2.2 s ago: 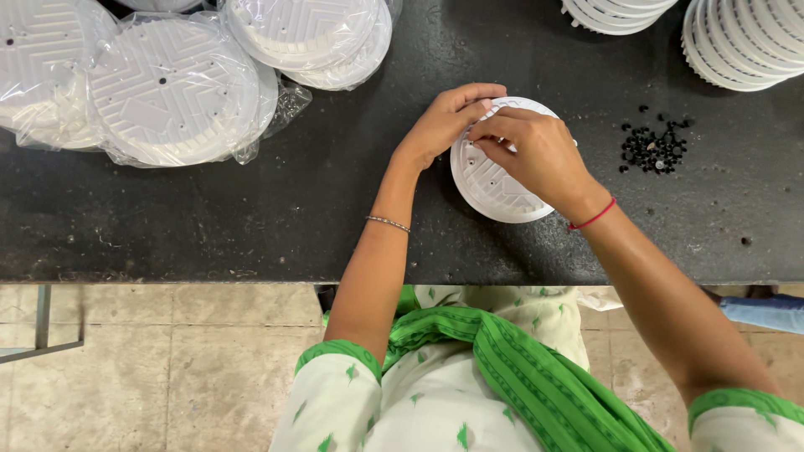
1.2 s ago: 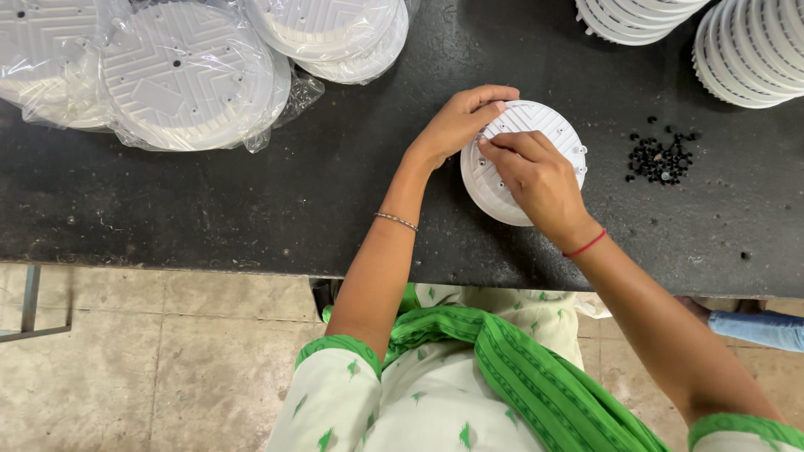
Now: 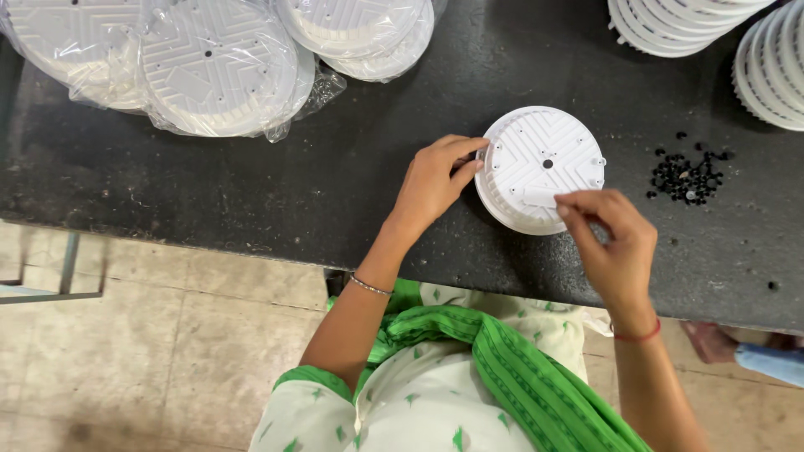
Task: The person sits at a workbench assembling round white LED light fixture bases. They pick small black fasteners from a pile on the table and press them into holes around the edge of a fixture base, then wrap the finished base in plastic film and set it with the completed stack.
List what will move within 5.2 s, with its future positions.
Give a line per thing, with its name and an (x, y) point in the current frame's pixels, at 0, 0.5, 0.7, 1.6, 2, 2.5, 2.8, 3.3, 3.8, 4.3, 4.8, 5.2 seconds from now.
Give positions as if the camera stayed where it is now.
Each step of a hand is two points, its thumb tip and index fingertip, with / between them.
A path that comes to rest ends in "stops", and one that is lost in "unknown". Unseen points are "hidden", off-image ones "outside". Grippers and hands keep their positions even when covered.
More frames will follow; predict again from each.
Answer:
round white fixture base: (540, 169) (540, 169) (538, 171) (538, 171) (538, 171) (538, 171) (538, 171) (538, 171) (538, 171) (547, 184) (673, 151) outside
left hand: (480, 165)/(485, 142) (477, 159)/(474, 152) (475, 154)/(473, 145) (489, 169)/(487, 165) (488, 171)/(487, 155) (480, 176)/(488, 167) (486, 176)/(489, 167) (463, 171)/(460, 152) (447, 173)/(445, 161) (505, 189)/(490, 154) (454, 135)/(443, 110) (458, 138)/(449, 114)
right hand: (564, 207)/(563, 197) (554, 259)/(554, 247) (550, 260)/(548, 249) (541, 268)/(540, 257) (540, 267)/(538, 257) (539, 269)/(537, 258) (544, 261)/(543, 250) (498, 174)/(500, 159) (568, 196)/(572, 190) (601, 200)/(596, 188) (740, 183)/(728, 172) outside

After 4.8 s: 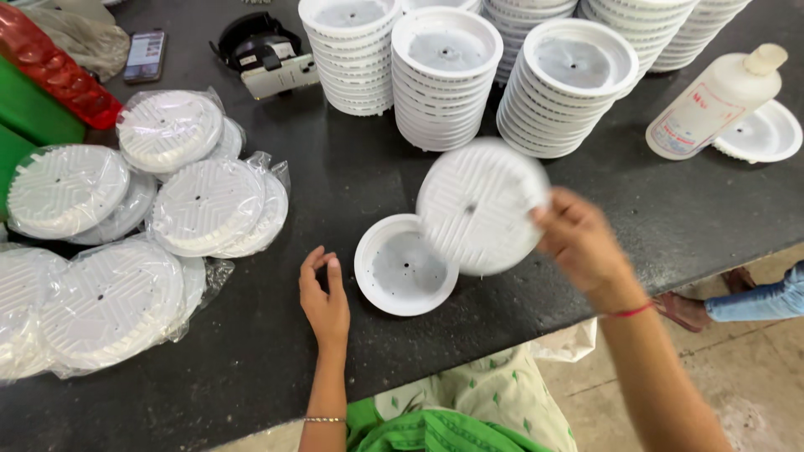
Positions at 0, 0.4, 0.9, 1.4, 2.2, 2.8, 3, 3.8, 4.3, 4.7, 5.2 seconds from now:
round white fixture base: (482, 207) (624, 5) (586, 47) hidden hidden hidden hidden hidden hidden hidden hidden
round white fixture base: (406, 265) (406, 265) (406, 265) (406, 265) (422, 256) (419, 269) (418, 263) (414, 272) stops
small black fastener: hidden hidden hidden hidden hidden hidden hidden (504, 232) (506, 247) (509, 246) (425, 264)
left hand: (337, 261)/(322, 246) (344, 261)/(331, 247) (346, 258)/(335, 245) (347, 259)/(338, 246) (362, 209)/(400, 200) (393, 230)/(401, 212) (391, 229)/(399, 210) (397, 246)/(392, 213) (400, 245)/(394, 214) (404, 244)/(399, 213) (407, 242)/(401, 211)
right hand: (535, 208)/(527, 204) (627, 62)/(628, 42) (599, 86)/(589, 78) (423, 319)/(412, 290) (472, 268)/(461, 249) (474, 286)/(462, 278) (459, 301)/(448, 290) (508, 236)/(510, 229) (514, 248)/(515, 239) (510, 248)/(513, 239) (435, 267)/(429, 257)

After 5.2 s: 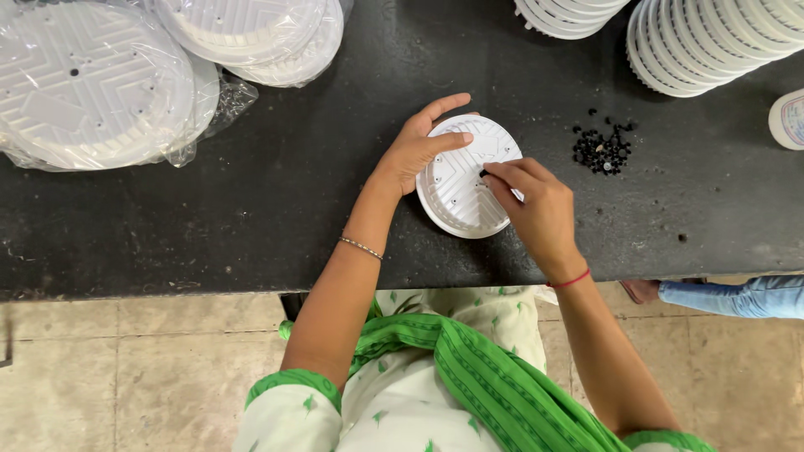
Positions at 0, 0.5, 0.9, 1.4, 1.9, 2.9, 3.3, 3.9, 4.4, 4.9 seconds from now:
right hand: (494, 180)/(492, 166) (491, 182)/(486, 169) (498, 166)/(509, 106) (485, 185)/(479, 109) (477, 183)/(475, 105) (534, 212)/(538, 207) (532, 211)/(536, 207) (550, 195)/(548, 183) (552, 181)/(548, 173) (532, 174)/(531, 162)

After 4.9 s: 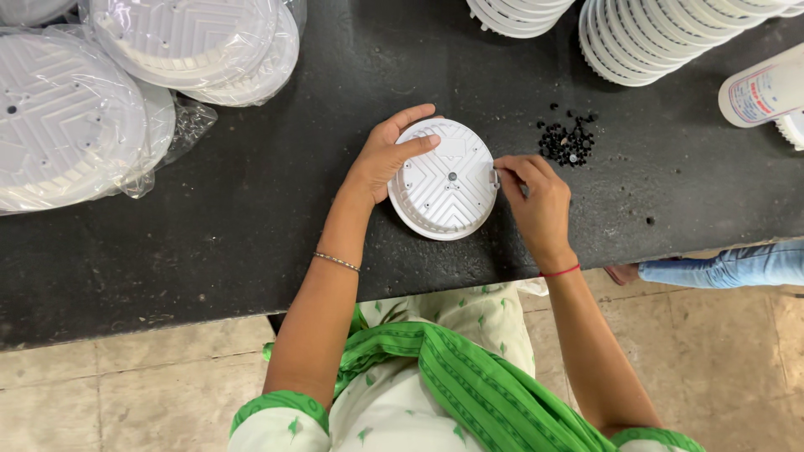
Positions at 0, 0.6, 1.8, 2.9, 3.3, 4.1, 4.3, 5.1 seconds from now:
right hand: (503, 171)/(501, 160) (501, 174)/(497, 159) (502, 172)/(504, 159) (504, 189)/(507, 182) (501, 190)/(504, 178) stops

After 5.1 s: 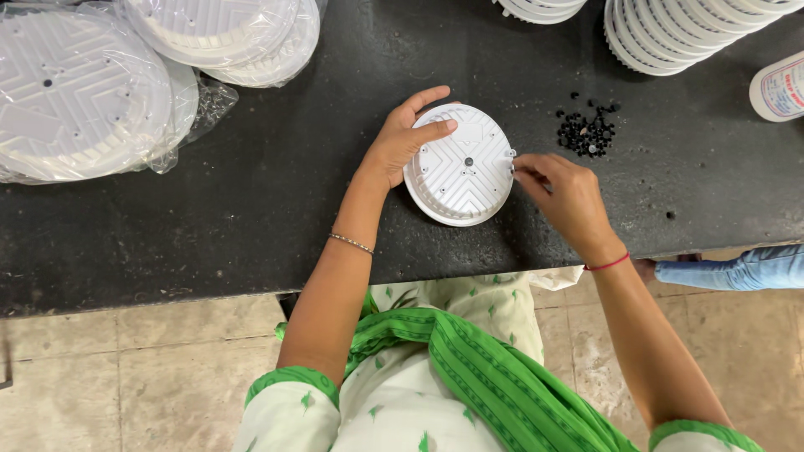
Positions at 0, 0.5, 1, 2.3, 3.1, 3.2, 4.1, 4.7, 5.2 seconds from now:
left hand: (455, 126)/(449, 91) (455, 125)/(450, 90) (456, 124)/(452, 90) (455, 110)/(454, 85) stops
right hand: (518, 176)/(519, 162) (518, 176)/(518, 169) (515, 172)/(514, 158) (438, 149)/(440, 144) (437, 154)/(435, 142) (434, 154)/(434, 141) (441, 168)/(437, 153) (439, 168)/(434, 157) (436, 171)/(433, 161)

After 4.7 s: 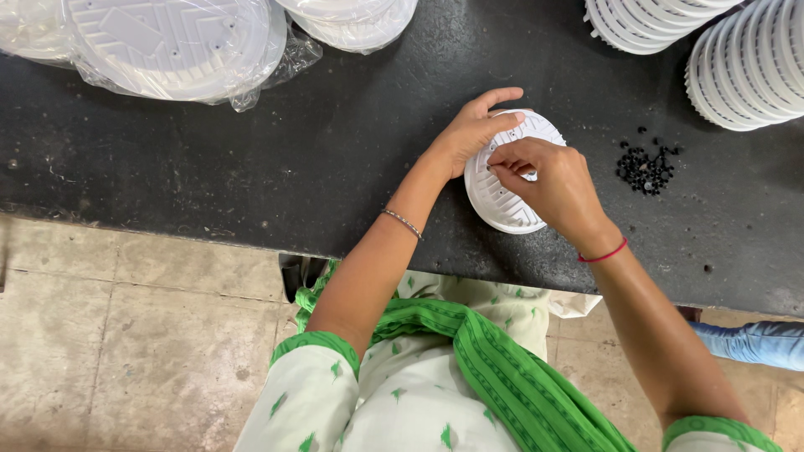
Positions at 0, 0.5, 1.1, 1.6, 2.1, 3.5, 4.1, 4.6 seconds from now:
round white fixture base: (518, 171) (517, 172) (517, 171) (526, 173) (521, 178) outside outside outside
left hand: (521, 117)/(521, 93) (517, 118)/(520, 93) (518, 119)/(520, 94) (509, 129)/(506, 96) (494, 114)/(500, 117) outside outside (630, 135)/(650, 112)
right hand: (496, 172)/(495, 160) (493, 174)/(492, 164) (494, 174)/(492, 162) (555, 185)/(560, 176) (592, 212)/(590, 209) (580, 212)/(582, 208) (588, 209)/(589, 205) (599, 198)/(601, 198)

